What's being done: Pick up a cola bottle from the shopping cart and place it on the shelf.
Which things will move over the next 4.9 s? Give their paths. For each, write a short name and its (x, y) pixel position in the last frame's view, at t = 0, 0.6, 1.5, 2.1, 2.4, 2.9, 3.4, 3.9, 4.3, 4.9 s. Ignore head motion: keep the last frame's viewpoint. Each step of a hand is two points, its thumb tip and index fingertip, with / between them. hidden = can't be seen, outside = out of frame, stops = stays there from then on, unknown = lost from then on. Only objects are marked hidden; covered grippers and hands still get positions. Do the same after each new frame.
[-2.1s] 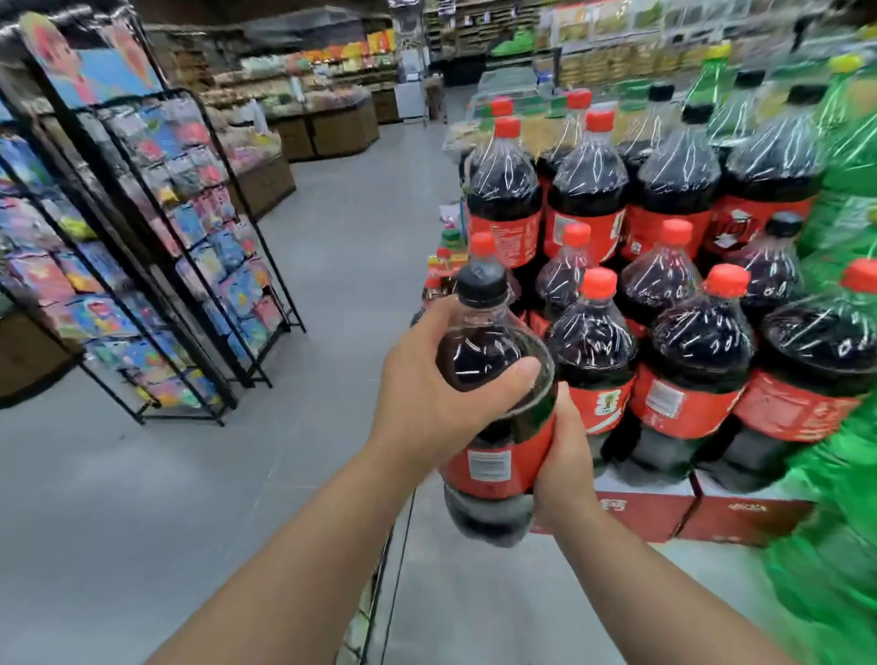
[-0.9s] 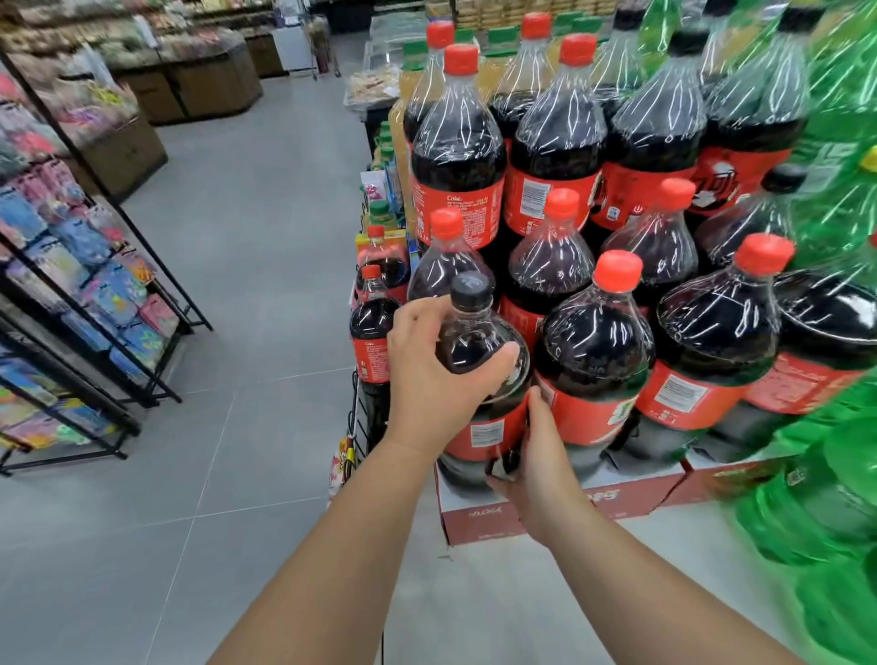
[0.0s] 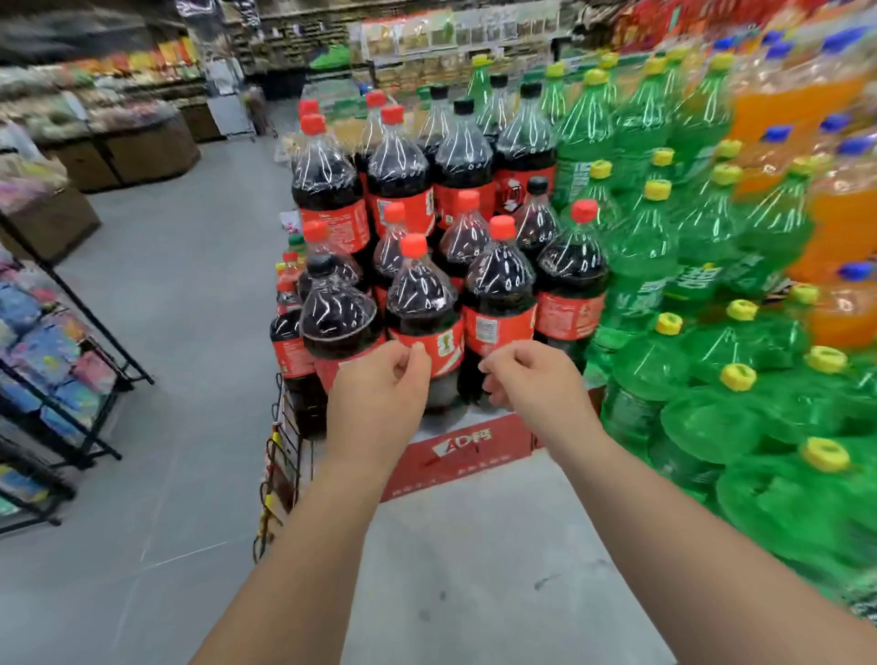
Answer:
left hand: (415, 342)/(399, 389) outside outside unknown
right hand: (490, 361)/(483, 380) outside outside unknown

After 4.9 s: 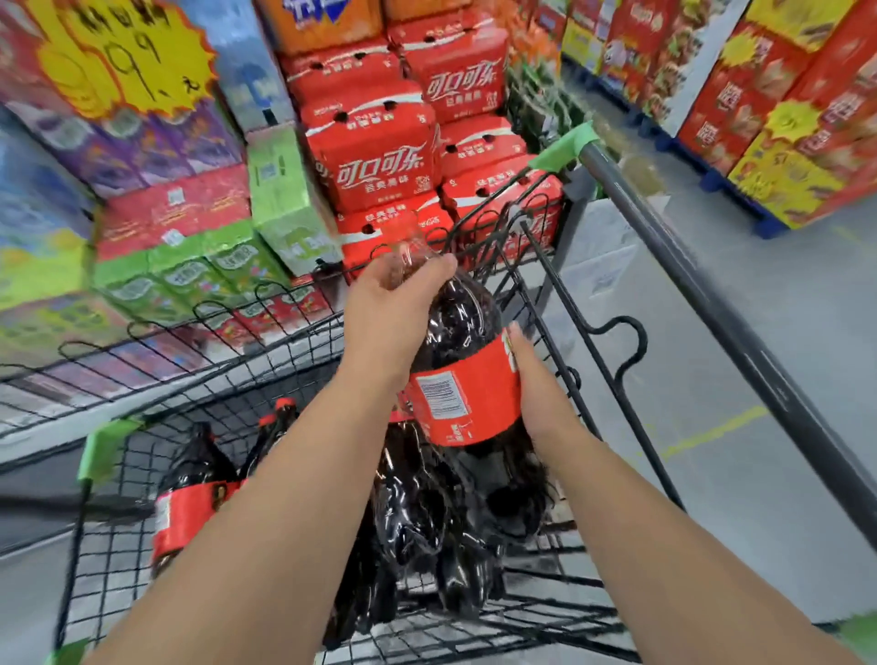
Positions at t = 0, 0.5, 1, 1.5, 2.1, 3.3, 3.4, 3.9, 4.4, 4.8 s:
red-capped cola bottle: (466, 384) outside hidden hidden hidden hidden hidden outside outside outside
right hand: (497, 321)/(461, 351) (19, 178)/outside unknown

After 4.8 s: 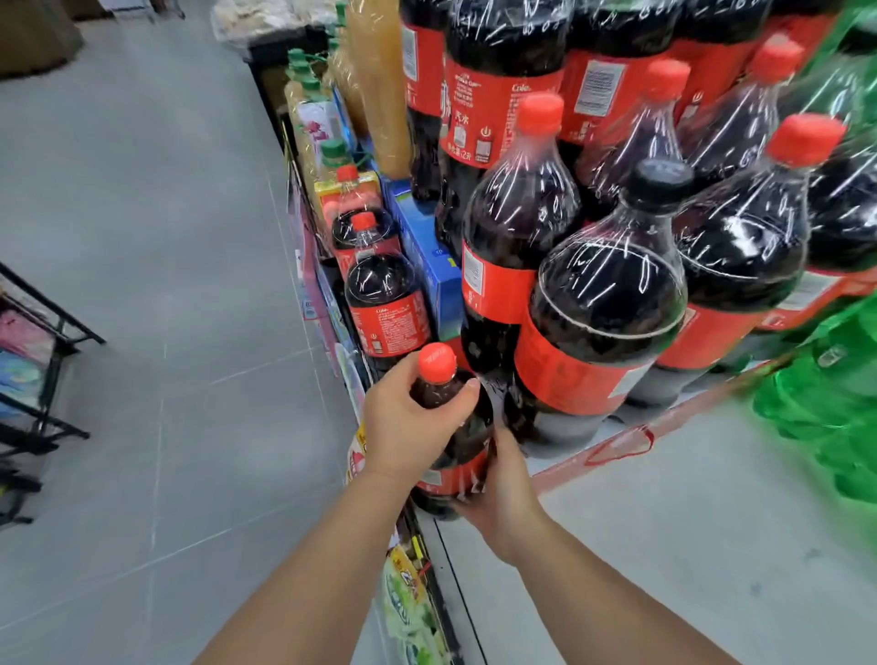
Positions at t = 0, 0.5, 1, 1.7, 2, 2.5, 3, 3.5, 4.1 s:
red-capped cola bottle: (452, 446) (463, 442) (457, 420) (406, 421) stops
left hand: (479, 380)/(464, 352) (491, 379)/(470, 361) (467, 407)/(426, 369) outside unknown
right hand: (482, 413)/(452, 420) (496, 416)/(469, 416) (518, 434)/(502, 460) outside unknown

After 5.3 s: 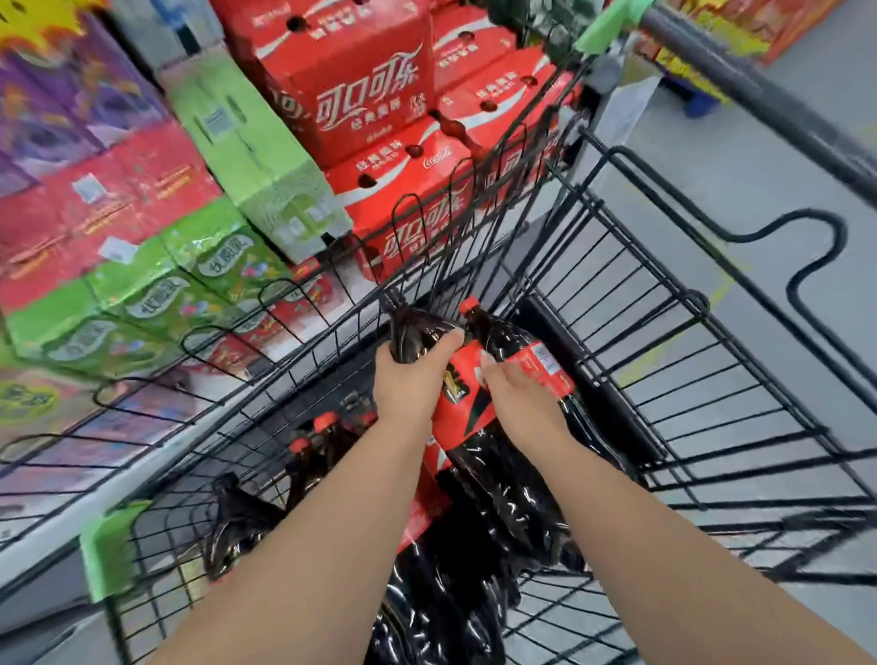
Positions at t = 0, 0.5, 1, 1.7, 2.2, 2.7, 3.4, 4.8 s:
black-capped cola bottle with FIFA logo: (476, 425) (311, 341) hidden hidden hidden hidden hidden outside
left hand: (461, 322)/(415, 340) (304, 206)/(163, 145) unknown
right hand: (483, 352)/(480, 366) (369, 231)/(331, 255) unknown

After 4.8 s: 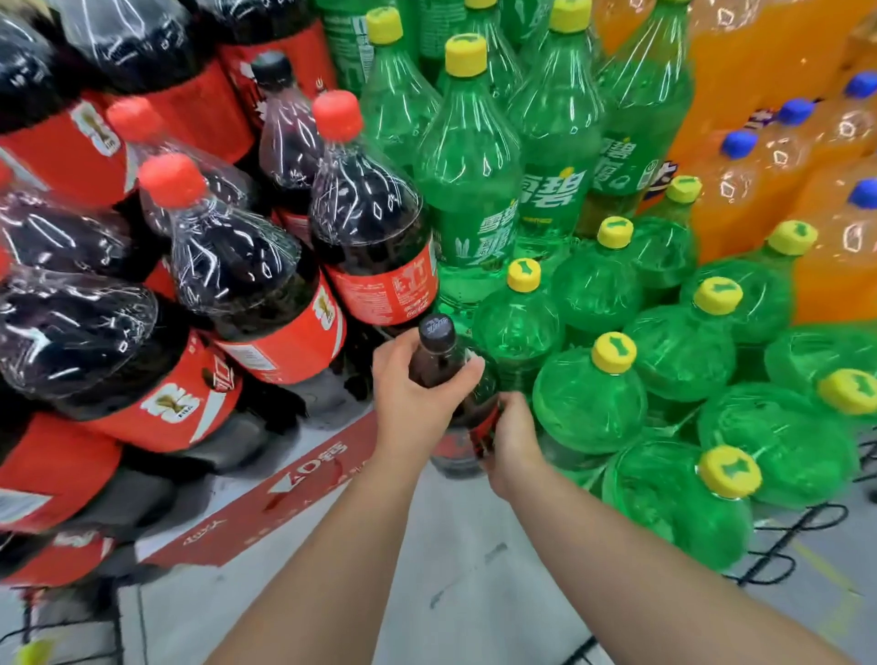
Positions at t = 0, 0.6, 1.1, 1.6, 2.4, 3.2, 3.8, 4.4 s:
black-capped cola bottle with FIFA logo: (459, 404) (451, 405) (456, 429) (456, 429) hidden hidden hidden hidden
left hand: (483, 361)/(447, 341) (476, 366)/(417, 329) (450, 302)/(441, 292) outside unknown
right hand: (494, 393)/(474, 402) (494, 383)/(467, 388) (508, 318)/(477, 331) outside unknown

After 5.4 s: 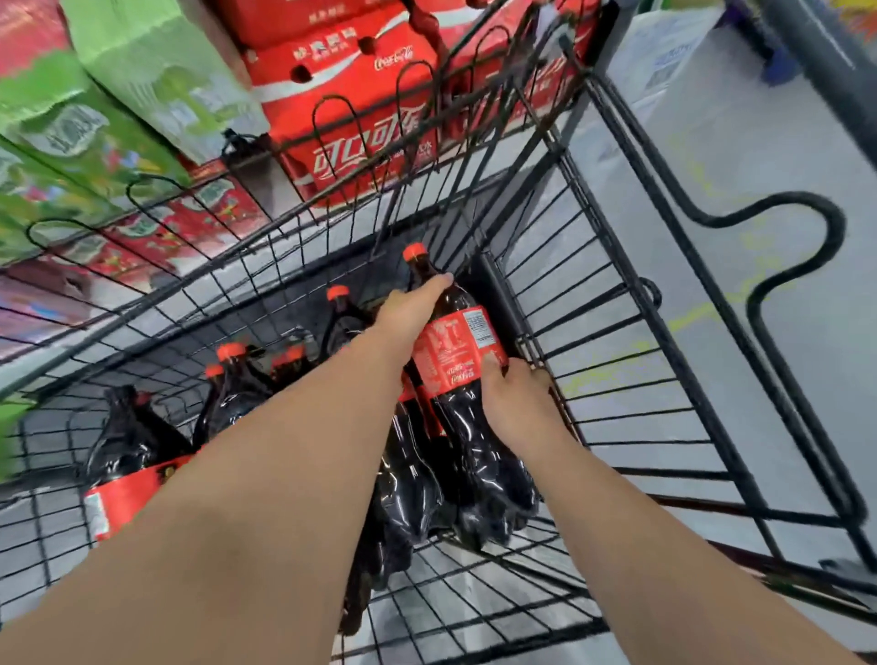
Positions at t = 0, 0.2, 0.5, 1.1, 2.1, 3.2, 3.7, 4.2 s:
red-capped cola bottle: (466, 381) (464, 379) (463, 389) (492, 353) hidden hidden hidden hidden
left hand: (454, 271)/(423, 296) (454, 266)/(433, 290) (449, 289)/(434, 294) (539, 167)/(488, 140) unknown
right hand: (493, 361)/(507, 366) (510, 377)/(540, 345) (505, 345)/(474, 381) (542, 271)/(500, 299) unknown

